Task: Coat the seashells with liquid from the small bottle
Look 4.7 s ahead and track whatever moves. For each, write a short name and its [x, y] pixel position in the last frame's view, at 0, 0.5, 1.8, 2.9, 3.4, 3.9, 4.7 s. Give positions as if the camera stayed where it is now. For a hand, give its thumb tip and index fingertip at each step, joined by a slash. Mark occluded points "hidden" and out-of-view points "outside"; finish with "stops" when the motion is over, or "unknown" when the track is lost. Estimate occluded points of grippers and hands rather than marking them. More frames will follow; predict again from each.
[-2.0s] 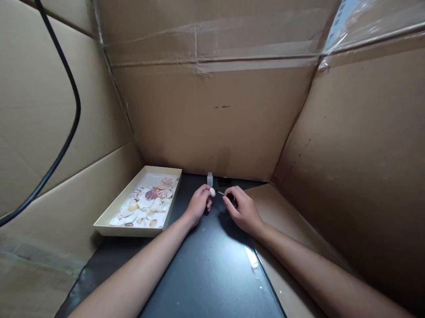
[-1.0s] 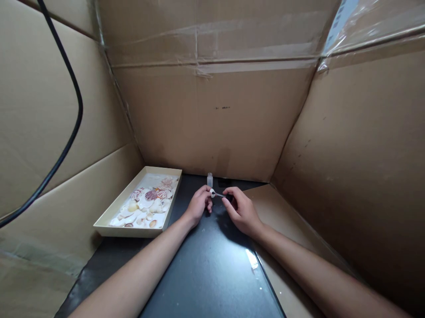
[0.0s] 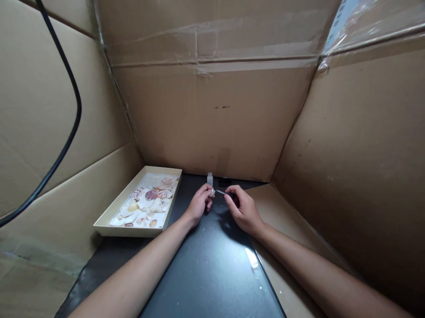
black bottle cap with brush: [227, 194] [227, 194] [227, 194] [227, 195] [226, 195] [225, 187] [215, 163]
right hand: [226, 197]/[226, 194] [226, 197]/[226, 194] [226, 197]/[225, 197] [226, 198]/[224, 198] [226, 198]/[224, 199] [225, 188]/[229, 185] [215, 164]/[214, 159]

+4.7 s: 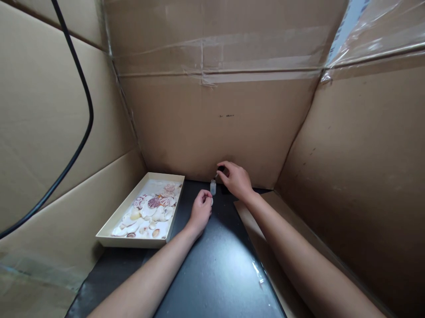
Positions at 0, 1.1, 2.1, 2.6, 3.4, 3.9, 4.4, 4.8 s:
black bottle cap with brush: [219, 170] [214, 179] [222, 198] [225, 200] [225, 201] [224, 204] stops
right hand: [219, 171]/[218, 166] [215, 181]/[210, 175] [221, 202]/[221, 199] [221, 203]/[222, 200] [222, 202]/[222, 202] [221, 205]/[221, 205] stops

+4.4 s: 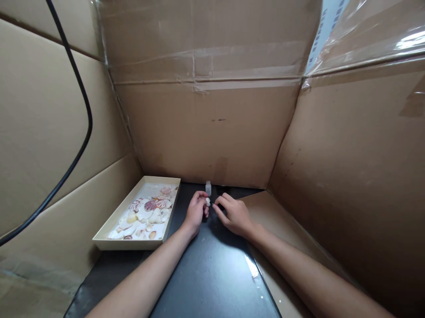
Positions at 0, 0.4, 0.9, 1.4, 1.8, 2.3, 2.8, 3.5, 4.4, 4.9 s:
right hand: [215, 207]/[215, 207] [215, 208]/[214, 208] [216, 206]/[215, 208] [218, 203]/[218, 208] [218, 204]/[216, 208] [219, 202]/[216, 203] [220, 200]/[221, 199] stops

